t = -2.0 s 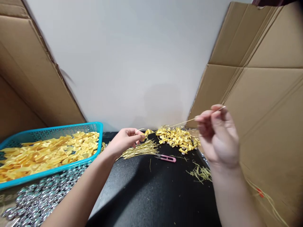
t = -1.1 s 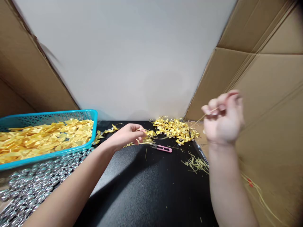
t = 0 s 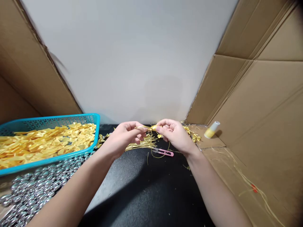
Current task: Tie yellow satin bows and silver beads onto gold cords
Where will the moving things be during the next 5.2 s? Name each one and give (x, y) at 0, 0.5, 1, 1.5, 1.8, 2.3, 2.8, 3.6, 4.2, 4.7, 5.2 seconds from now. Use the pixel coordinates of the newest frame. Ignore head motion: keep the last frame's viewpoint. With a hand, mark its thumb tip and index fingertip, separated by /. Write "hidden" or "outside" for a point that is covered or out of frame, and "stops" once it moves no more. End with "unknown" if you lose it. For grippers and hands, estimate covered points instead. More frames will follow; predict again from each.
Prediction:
yellow satin bow with silver bead: (151, 128) (145, 150) (149, 158) (142, 166) (145, 165) (146, 159) (143, 161) (140, 158) (145, 153) (143, 161) (142, 169)
long gold cord: (163, 154) (171, 145) (158, 126) (153, 136) (153, 132) (152, 133) (150, 135) (152, 134) (154, 135) (153, 142) (152, 148)
left hand: (148, 130)/(143, 135) (146, 147)/(141, 151) (152, 129)/(154, 143) (160, 138)/(162, 142) (156, 132)/(156, 142) (148, 131)/(147, 142) (148, 134)/(146, 142) (152, 129)/(155, 136) (144, 142)/(152, 134) (132, 176)/(142, 170) (137, 159)/(135, 164)
right hand: (154, 127)/(156, 129) (189, 122)/(184, 125) (170, 116)/(168, 114) (154, 132)/(154, 132) (154, 129)/(154, 132) (156, 127)/(155, 130) (156, 129)/(152, 134) (155, 131)/(156, 133) (157, 129)/(160, 132) (160, 126)/(164, 129) (155, 134)/(159, 136)

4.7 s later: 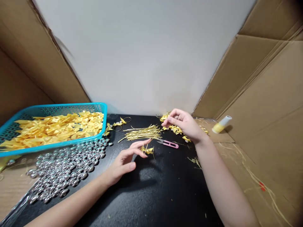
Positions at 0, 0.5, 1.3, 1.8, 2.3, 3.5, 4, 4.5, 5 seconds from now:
yellow satin bow with silver bead: (148, 151) (147, 158) (148, 158) (147, 161) (146, 155) stops
long gold cord: (159, 132) (157, 139) (160, 136) (162, 137) (163, 136) (163, 135) (162, 132) (164, 133) (159, 130)
left hand: (137, 164)/(146, 159) (142, 148)/(140, 152) (145, 154)/(145, 155) (144, 155)/(143, 162) (145, 156)/(141, 162) (140, 151)/(139, 153) (143, 151)/(142, 155) (143, 152)/(143, 153) (147, 153)/(147, 152)
right hand: (166, 117)/(170, 121) (161, 125)/(165, 127) (164, 122)/(169, 124) (169, 119)/(174, 122) (168, 120)/(173, 122) (168, 118)/(172, 120) (168, 117)/(173, 119) (170, 116)/(175, 118) (165, 113)/(170, 116)

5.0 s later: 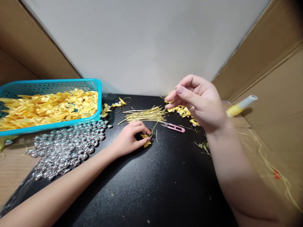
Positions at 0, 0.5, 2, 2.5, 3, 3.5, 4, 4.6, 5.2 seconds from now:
yellow satin bow with silver bead: (146, 141) (146, 140) (145, 140) (146, 140) (142, 139) stops
long gold cord: (164, 111) (166, 106) (170, 107) (171, 111) (174, 102) (168, 123) (169, 122) stops
left hand: (150, 137)/(150, 136) (145, 134)/(146, 137) (144, 134)/(144, 136) (145, 134)/(145, 135) (146, 135)/(144, 138) (143, 134)/(141, 137) (142, 134)/(141, 137) (139, 133)/(140, 133) (140, 134)/(139, 137)
right hand: (175, 85)/(180, 92) (178, 77)/(179, 84) (190, 70)/(190, 80) (190, 71)/(190, 81) (196, 69)/(194, 78) (173, 108)/(178, 110) (143, 133)/(143, 134) (145, 131)/(144, 134) (145, 130)/(145, 134)

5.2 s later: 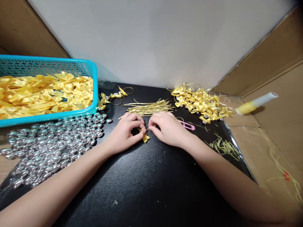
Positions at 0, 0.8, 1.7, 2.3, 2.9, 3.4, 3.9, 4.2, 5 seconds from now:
yellow satin bow with silver bead: (145, 136) (144, 138) (143, 139) (145, 139) (145, 139) (145, 140) (147, 142) stops
long gold cord: (180, 119) (173, 118) (162, 125) (188, 156) (193, 159) stops
pink thread snips: (185, 125) (185, 125) (185, 125) (185, 125) (180, 121) (167, 124) (159, 133) stops
left hand: (145, 131)/(143, 134) (144, 133)/(143, 136) (143, 134)/(139, 139) (143, 133)/(142, 137) (141, 134)/(145, 136) (143, 136)/(144, 135) (143, 138)/(144, 139) stops
right hand: (151, 127)/(151, 131) (151, 128)/(154, 134) (167, 125)/(175, 125) (202, 158)/(198, 160) (180, 123)/(181, 121) (166, 128)/(168, 127) (159, 135)/(162, 134) stops

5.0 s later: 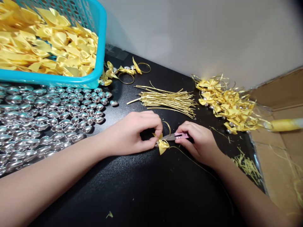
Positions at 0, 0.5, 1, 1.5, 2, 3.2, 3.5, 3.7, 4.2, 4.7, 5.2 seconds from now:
yellow satin bow with silver bead: (161, 144) (162, 144) (162, 144) (162, 144) (162, 144) (160, 142) (158, 144) (153, 138) hidden hidden hidden
pink thread snips: (177, 136) (178, 134) (180, 134) (176, 136) (174, 136) (191, 122) (200, 123) (247, 142) stops
left hand: (155, 136)/(157, 141) (155, 136)/(157, 141) (157, 137)/(157, 140) (156, 136)/(157, 141) (154, 136)/(155, 141) (155, 132)/(156, 132) (158, 131)/(149, 131) (155, 126)/(148, 131) unknown
right hand: (174, 139)/(177, 138) (178, 135)/(180, 132) (176, 136)/(179, 134) (173, 136)/(177, 136) (173, 137)/(176, 137) (188, 123)/(189, 120) (189, 123)/(190, 116) (174, 150)/(178, 145) unknown

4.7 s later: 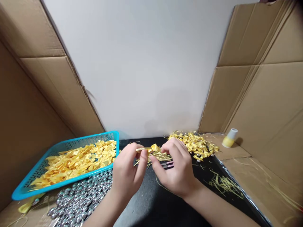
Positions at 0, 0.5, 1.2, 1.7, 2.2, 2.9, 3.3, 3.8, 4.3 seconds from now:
yellow satin bow with silver bead: (150, 149) (153, 150) (156, 155) (156, 152) (155, 149) (154, 149) (154, 152) (154, 151) (152, 154)
left hand: (144, 151)/(145, 157) (151, 152)/(150, 155) (155, 160)/(152, 163) (149, 154)/(148, 161) (151, 154)/(154, 151) (153, 151)/(154, 153) (152, 156)/(154, 155) (153, 150)/(152, 155) (151, 153)/(149, 165)
right hand: (155, 155)/(160, 156) (158, 148)/(160, 157) (158, 157)/(163, 163) (162, 153)/(168, 161) (161, 150)/(162, 158) (160, 152)/(163, 158) (157, 153)/(160, 155) (158, 152)/(165, 160) (157, 155)/(165, 163)

